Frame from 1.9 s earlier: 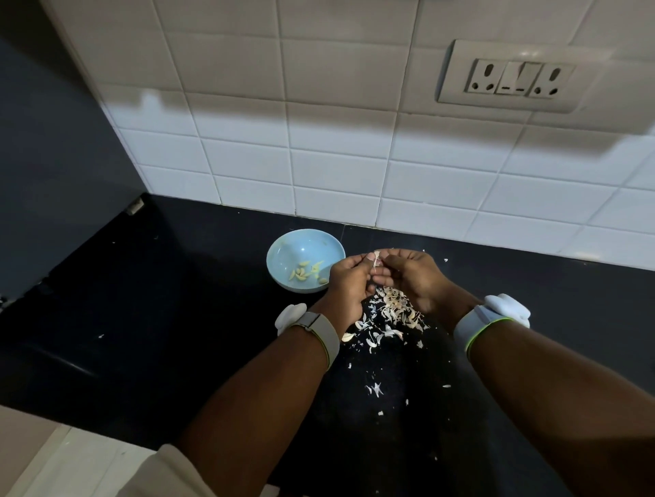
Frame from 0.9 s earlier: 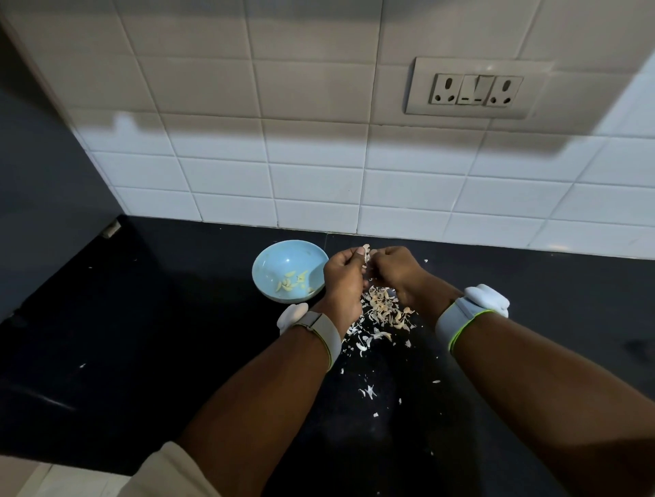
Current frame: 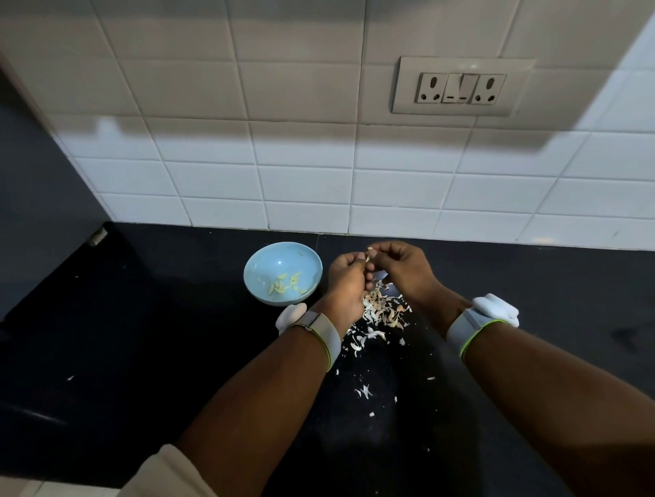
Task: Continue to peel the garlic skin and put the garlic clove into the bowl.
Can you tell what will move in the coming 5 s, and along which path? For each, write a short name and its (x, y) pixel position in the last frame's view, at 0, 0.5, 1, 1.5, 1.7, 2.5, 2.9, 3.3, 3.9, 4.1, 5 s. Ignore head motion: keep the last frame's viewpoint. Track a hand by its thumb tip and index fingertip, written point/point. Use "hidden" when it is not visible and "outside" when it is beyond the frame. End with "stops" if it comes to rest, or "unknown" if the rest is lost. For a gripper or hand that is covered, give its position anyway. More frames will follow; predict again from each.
garlic clove: (367, 255) (373, 255) (372, 257) (370, 261) (371, 261) (385, 262) (388, 266) (394, 257) (393, 257) (385, 255) (375, 259)
left hand: (361, 262)/(367, 258) (370, 256)/(375, 259) (368, 256)/(374, 262) (368, 267)/(371, 269) (368, 264)/(376, 270) (381, 258)/(384, 273) (382, 264)/(386, 272) (387, 259)/(391, 265) (387, 256)/(384, 267) (379, 252)/(380, 263) (372, 256)/(377, 266)
right hand: (375, 253)/(371, 252) (382, 254)/(371, 252) (377, 258)/(368, 261) (379, 259)/(367, 264) (380, 264)/(369, 269) (393, 260)/(383, 262) (393, 261)/(385, 261) (399, 256)/(405, 251) (402, 251)/(408, 243) (395, 253)/(390, 254) (386, 263)/(383, 267)

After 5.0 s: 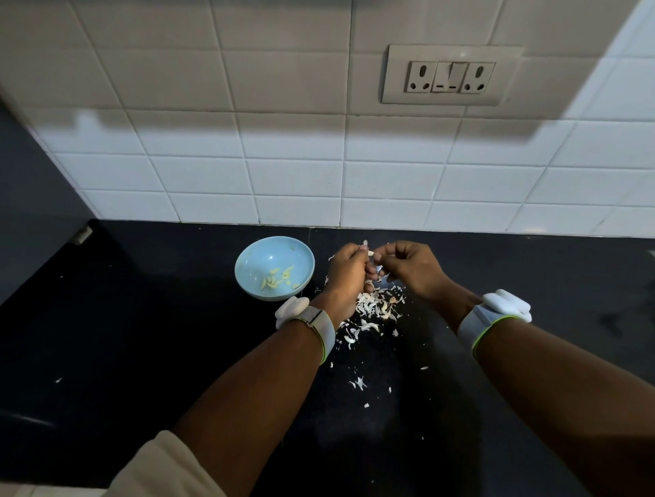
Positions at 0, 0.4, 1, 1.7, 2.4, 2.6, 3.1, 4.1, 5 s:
garlic clove: (367, 251) (378, 244) (373, 242) (374, 251) (372, 247) (368, 248) (367, 251) (352, 258) hidden
left hand: (364, 248)/(369, 258) (372, 244)/(376, 249) (371, 251)/(371, 247) (374, 254)/(373, 253) (363, 246)/(371, 257) (361, 247)/(369, 260) (364, 251)/(374, 261) (347, 271)/(342, 298) (316, 295)/(319, 308)
right hand: (378, 255)/(375, 259) (385, 245)/(379, 254) (387, 253)/(386, 257) (379, 247)/(380, 246) (390, 249)/(393, 252) (383, 247)/(386, 246) (373, 253)/(375, 257) (361, 256)/(353, 256) (338, 289)/(329, 287)

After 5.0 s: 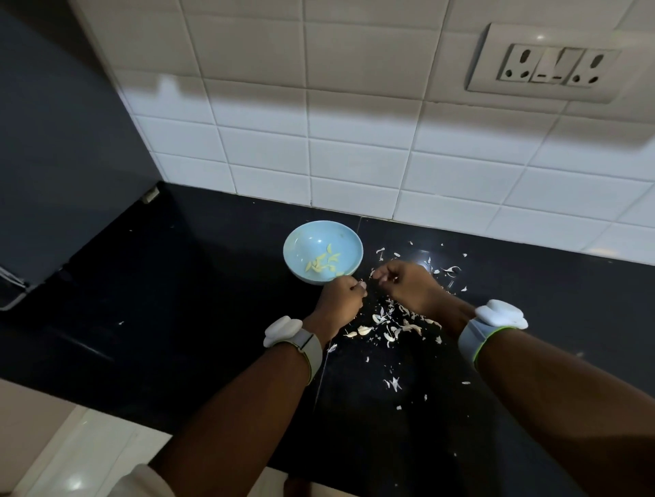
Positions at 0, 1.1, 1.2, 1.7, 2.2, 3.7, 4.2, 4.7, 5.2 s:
garlic clove: hidden hidden hidden hidden hidden (393, 251) (389, 240) (394, 236) (394, 237)
left hand: (361, 286)/(362, 300) (356, 316)/(360, 306) (356, 316)/(360, 306) (349, 303)/(355, 298) (367, 293)/(359, 303) (382, 248)/(388, 259) (384, 245)/(388, 245) (390, 234)/(394, 239) (391, 234)/(395, 242)
right hand: (385, 285)/(376, 281) (422, 288)/(426, 288) (427, 290)/(427, 286) (403, 277)/(398, 274) (394, 295)/(386, 298) (402, 253)/(392, 257) (393, 245)/(386, 243) (399, 240)/(392, 241) (397, 245)/(388, 245)

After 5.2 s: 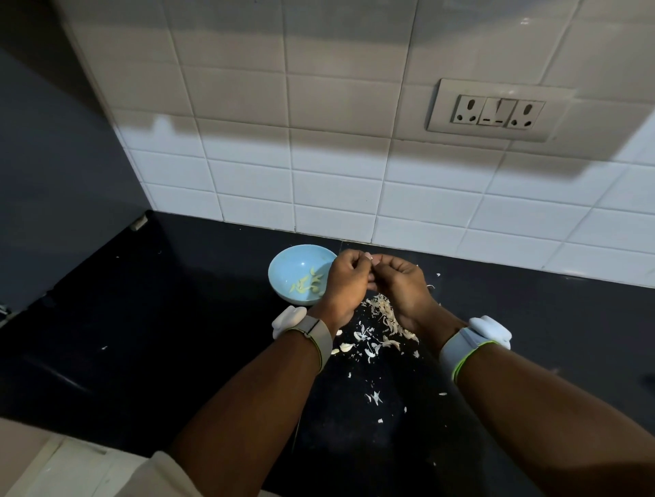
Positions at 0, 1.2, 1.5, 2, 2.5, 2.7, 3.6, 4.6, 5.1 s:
garlic clove: (369, 257) (381, 268) (372, 267) (384, 260) (389, 273) (388, 277) (374, 271) (388, 272) (393, 269)
left hand: (367, 254)/(371, 261) (375, 268)/(378, 272) (365, 268)/(373, 272) (378, 281)/(384, 289) (377, 291)/(377, 295) (386, 275)/(381, 283) (372, 272)/(383, 280) (382, 273)/(383, 287) (386, 276)/(392, 281)
right hand: (373, 264)/(365, 264) (386, 273)/(379, 269) (375, 272)/(373, 270) (385, 265)/(381, 263) (395, 277)/(386, 274) (390, 284)/(384, 272) (396, 273)/(397, 272) (389, 269)/(387, 281) (392, 268)/(393, 273)

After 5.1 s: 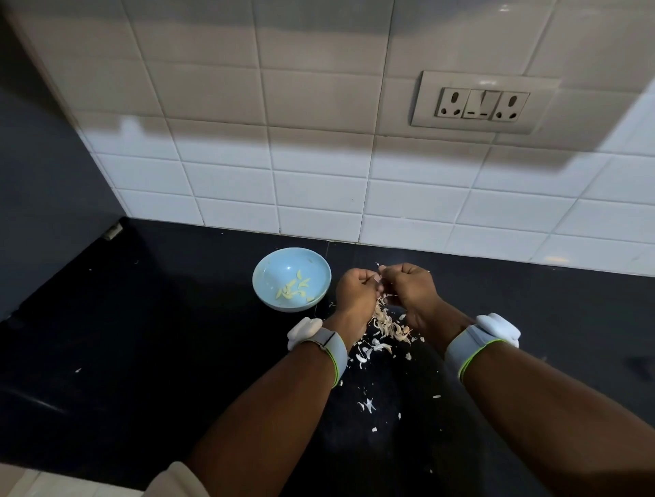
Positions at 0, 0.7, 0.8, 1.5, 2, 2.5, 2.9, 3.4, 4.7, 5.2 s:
left hand: (374, 278)/(380, 283) (381, 277)/(389, 287) (377, 278)/(387, 285) (381, 282)/(384, 283) (384, 277)/(384, 289) (381, 277)/(378, 287) (383, 290)/(377, 288) (382, 310)/(371, 314) (374, 305)/(379, 313) (391, 301)/(396, 310)
right hand: (380, 270)/(381, 275) (391, 267)/(386, 276) (395, 268)/(390, 273) (390, 275)/(387, 279) (387, 282)/(380, 281) (384, 282)/(379, 279) (389, 274)/(388, 277) (377, 280)/(379, 278) (396, 332)/(401, 333) (396, 294)/(391, 297)

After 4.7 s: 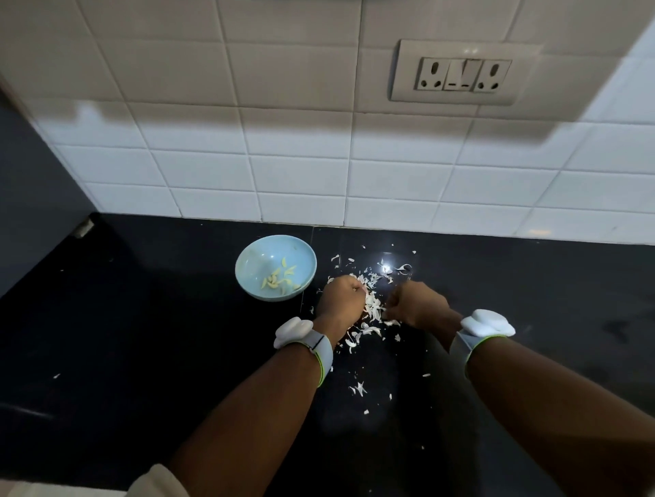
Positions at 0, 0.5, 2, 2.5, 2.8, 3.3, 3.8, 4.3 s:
garlic clove: hidden hidden hidden hidden (368, 271) (365, 262) (369, 253) (378, 250)
left hand: (361, 289)/(366, 297) (378, 283)/(383, 293) (361, 271)/(367, 278) (363, 279)/(368, 285) (365, 267)/(369, 277) (362, 266)/(366, 267) (362, 263)/(366, 266) (368, 263)/(368, 269)
right hand: (385, 315)/(390, 315) (383, 277)/(378, 280) (388, 294)/(389, 295) (383, 287)/(386, 290) (374, 274)/(373, 279) (368, 267)/(367, 265) (371, 258)/(368, 253) (382, 256)/(379, 252)

